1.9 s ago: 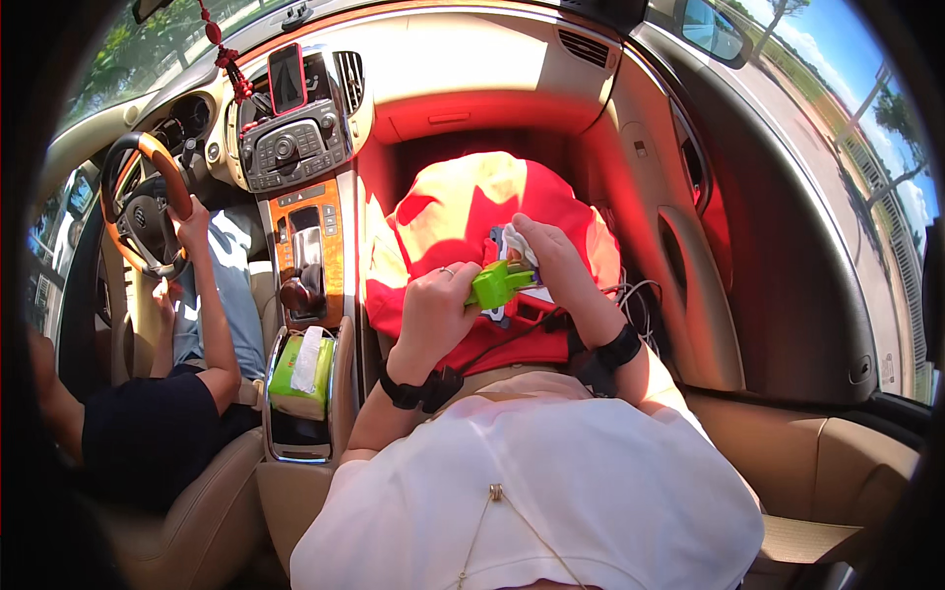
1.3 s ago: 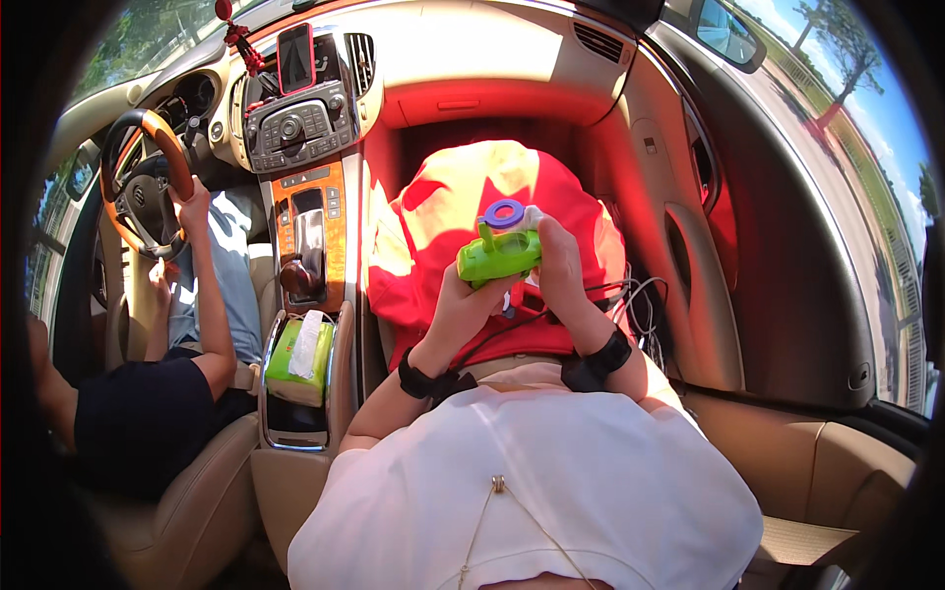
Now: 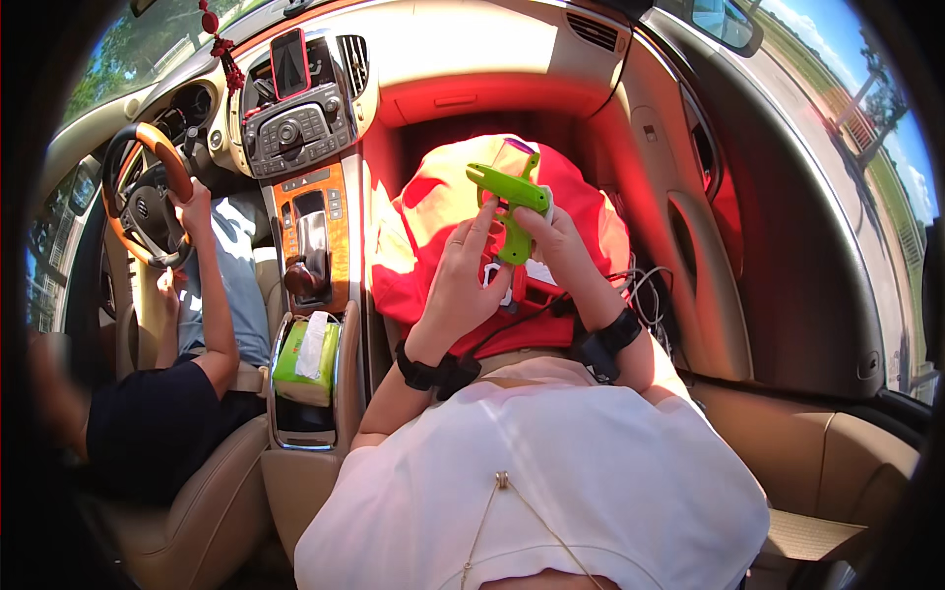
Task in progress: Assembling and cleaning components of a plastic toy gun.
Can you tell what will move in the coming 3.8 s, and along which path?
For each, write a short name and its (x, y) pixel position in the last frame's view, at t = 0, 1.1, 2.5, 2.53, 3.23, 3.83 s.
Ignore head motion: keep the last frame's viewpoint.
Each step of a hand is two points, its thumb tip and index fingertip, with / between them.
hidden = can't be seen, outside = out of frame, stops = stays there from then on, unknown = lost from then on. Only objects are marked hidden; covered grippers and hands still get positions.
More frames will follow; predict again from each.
green plastic toy gun with purple ring: (515, 199) (534, 257) (529, 271) (529, 271) (485, 244) (468, 252)
crumpled white wipe: (546, 204) (573, 201) (544, 223) (544, 223) (484, 209) (502, 245)
left hand: (503, 264)/(479, 195) (539, 292)/(520, 223) (525, 306)/(525, 256) (522, 305)/(525, 257) (485, 281)/(473, 221) (452, 287)/(454, 234)
right hand: (520, 207)/(506, 204) (585, 190)/(560, 204) (577, 190)/(549, 212) (576, 188)/(549, 209) (542, 220)/(513, 231) (495, 255)/(475, 238)

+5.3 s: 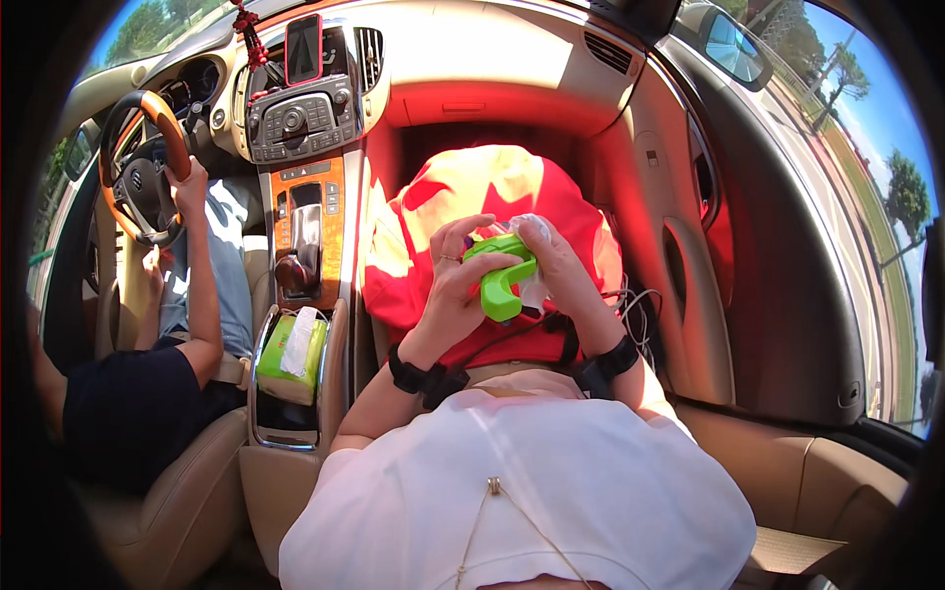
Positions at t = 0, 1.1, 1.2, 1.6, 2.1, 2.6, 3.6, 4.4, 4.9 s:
green plastic toy gun with purple ring: (502, 268) (504, 264) (507, 261) (504, 264) (507, 276) (526, 253) (510, 295) (537, 305) (522, 304)
crumpled white wipe: (533, 236) (542, 234) (544, 234) (548, 235) (530, 250) (577, 224) (528, 243) (577, 230) (543, 263)
left hand: (505, 287)/(521, 262) (521, 286)/(511, 243) (524, 286)/(514, 244) (519, 290)/(511, 244) (502, 302)/(508, 246) (532, 281)/(532, 229) (532, 314)/(516, 262) (542, 330)/(540, 271) (547, 331)/(527, 270)
right hand: (529, 222)/(509, 225) (532, 246)/(540, 223) (531, 245)/(540, 224) (542, 254)/(529, 234) (525, 283)/(511, 270) (554, 243)/(555, 215) (534, 260)/(522, 249) (605, 208)/(578, 217) (584, 242)/(547, 261)

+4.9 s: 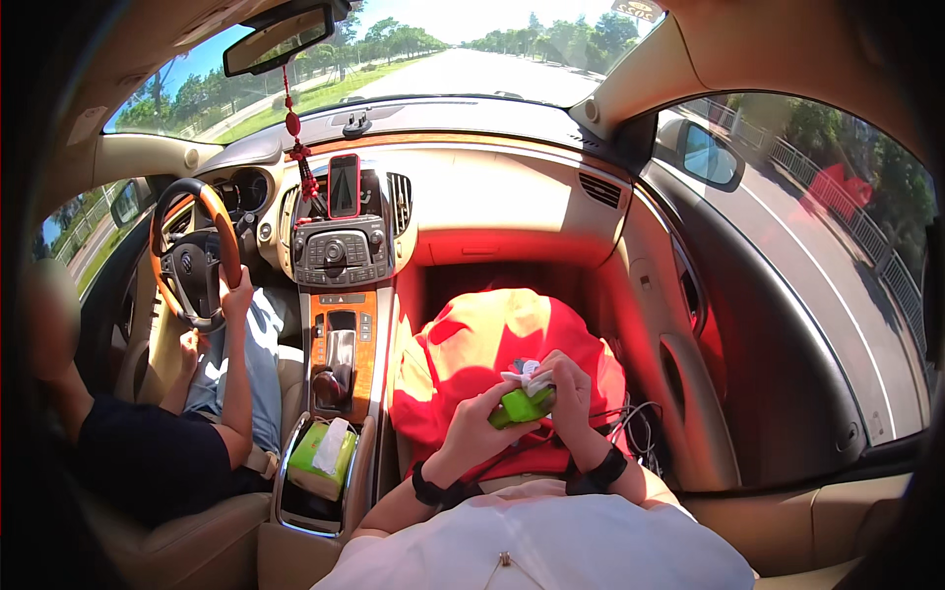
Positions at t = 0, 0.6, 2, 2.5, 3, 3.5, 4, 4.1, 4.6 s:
green plastic toy gun with purple ring: (520, 407) (521, 404) (499, 384) (526, 386) (528, 393) (514, 398) (555, 397) (550, 397) (539, 397)
crumpled white wipe: (533, 379) (544, 368) (542, 359) (535, 362) (560, 370) (545, 371) (572, 374) (578, 368) (555, 367)
left hand: (538, 424)/(523, 384) (531, 424)/(523, 382) (510, 403)/(495, 369) (537, 401)/(524, 371) (532, 412)/(523, 373) (523, 417)/(515, 379) (549, 418)/(552, 377) (550, 418)/(547, 375) (543, 414)/(539, 375)
right hand: (560, 363)/(537, 378) (570, 339)/(557, 358) (558, 348)/(546, 350) (539, 341)/(531, 359) (559, 332)/(562, 352) (533, 361)/(532, 369) (575, 338)/(569, 358) (583, 334)/(575, 352) (566, 342)/(558, 363)

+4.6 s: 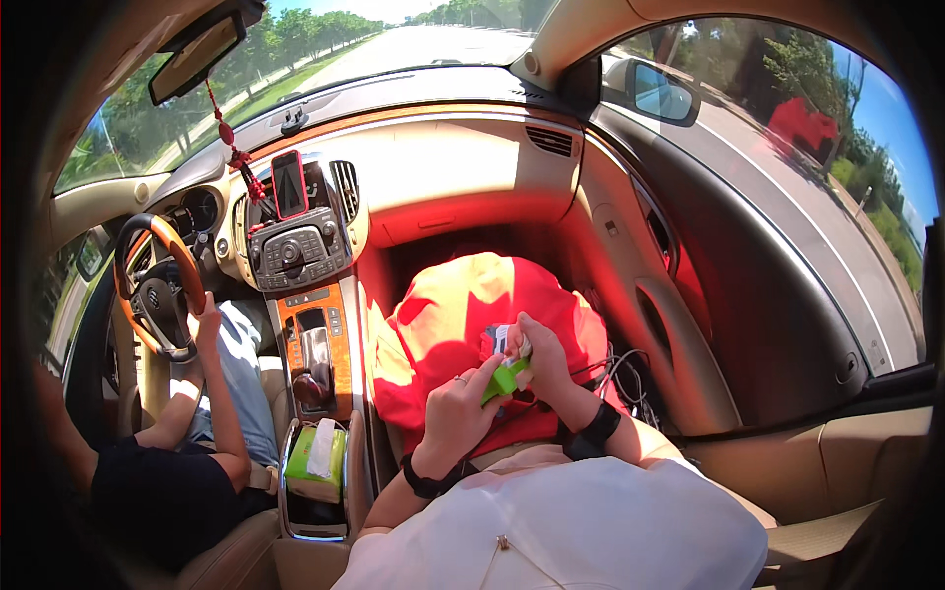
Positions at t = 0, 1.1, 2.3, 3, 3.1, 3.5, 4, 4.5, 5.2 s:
green plastic toy gun with purple ring: (502, 379) (483, 358) (491, 378) (488, 384) (473, 375) (450, 362) (440, 371) (454, 367) (518, 385)
crumpled white wipe: (515, 344) (537, 378) (511, 336) (506, 340) (515, 352) (504, 336) (485, 350) (491, 340) (542, 369)
left hand: (510, 397)/(498, 356) (495, 375)/(469, 341) (514, 391)/(491, 348) (507, 395)/(488, 352) (498, 389)/(474, 346) (474, 376)/(448, 340) (466, 386)/(439, 349) (477, 384)/(452, 346) (537, 395)/(518, 354)
right hand: (523, 315)/(518, 339) (516, 327)/(485, 347) (526, 320)/(507, 327) (514, 324)/(490, 335) (520, 319)/(497, 324) (511, 316)/(500, 311) (482, 332)/(472, 327) (489, 324)/(481, 318) (531, 307)/(530, 338)

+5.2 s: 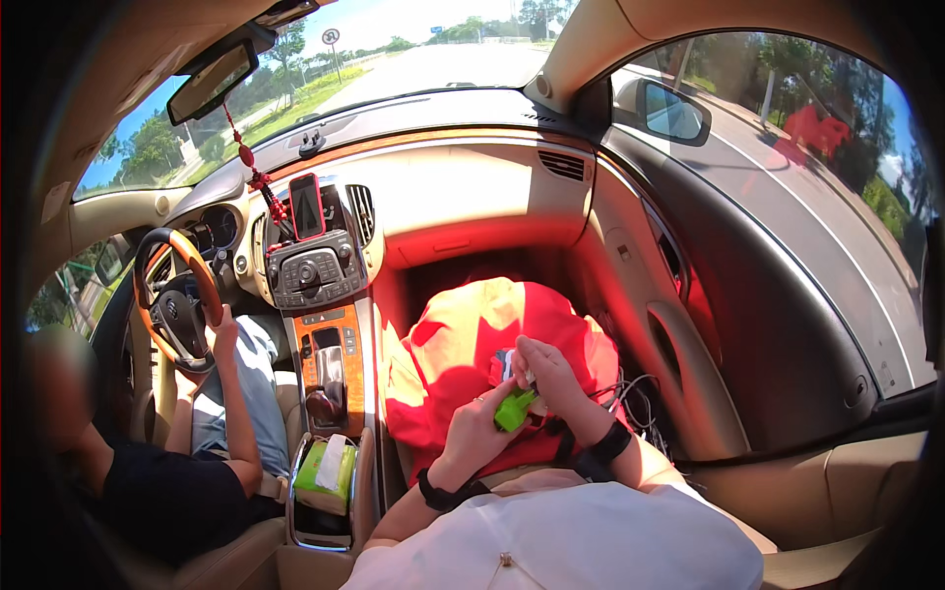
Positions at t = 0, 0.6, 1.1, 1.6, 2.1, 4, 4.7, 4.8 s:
green plastic toy gun with purple ring: (512, 410) (492, 403) (475, 397) (480, 356) (490, 368) (514, 376) (464, 414) (460, 425)
crumpled white wipe: (534, 395) hidden hidden hidden hidden hidden (476, 393) (493, 404)
left hand: (530, 420)/(514, 380) (488, 406)/(487, 379) (495, 429)/(494, 386) (488, 378)/(463, 337) (466, 386)/(429, 333) (524, 390)/(515, 374) (466, 422)/(458, 402) (464, 432)/(458, 410)
right hand: (525, 336)/(524, 366) (441, 392)/(444, 386) (452, 392)/(473, 391) (488, 350)/(492, 324) (494, 376)/(490, 348) (518, 341)/(514, 361) (489, 367)/(474, 377) (504, 361)/(487, 365)

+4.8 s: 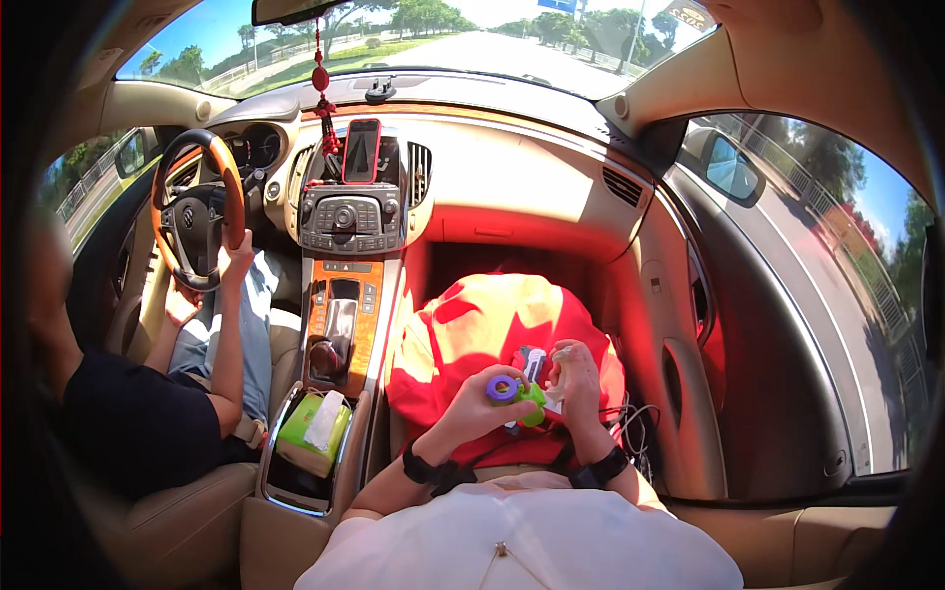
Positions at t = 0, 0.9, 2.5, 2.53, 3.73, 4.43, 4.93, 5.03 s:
green plastic toy gun with purple ring: (527, 401) (533, 396) (553, 378) (555, 376) (512, 338) (541, 358) stops
crumpled white wipe: (554, 386) hidden (563, 357) (564, 355) (568, 340) (581, 335) stops
left hand: (532, 409)/(527, 386) (526, 400)/(516, 382) (558, 402)/(540, 367) (560, 401)/(541, 365) (516, 341)/(514, 334) (543, 367)/(543, 352) stops
right hand: (576, 347)/(556, 347) (543, 381)/(527, 400) (579, 338)/(560, 354) (579, 338)/(560, 352) (572, 335)/(562, 332) (575, 338)/(570, 329) (574, 344)/(572, 339) (578, 344)/(575, 338)

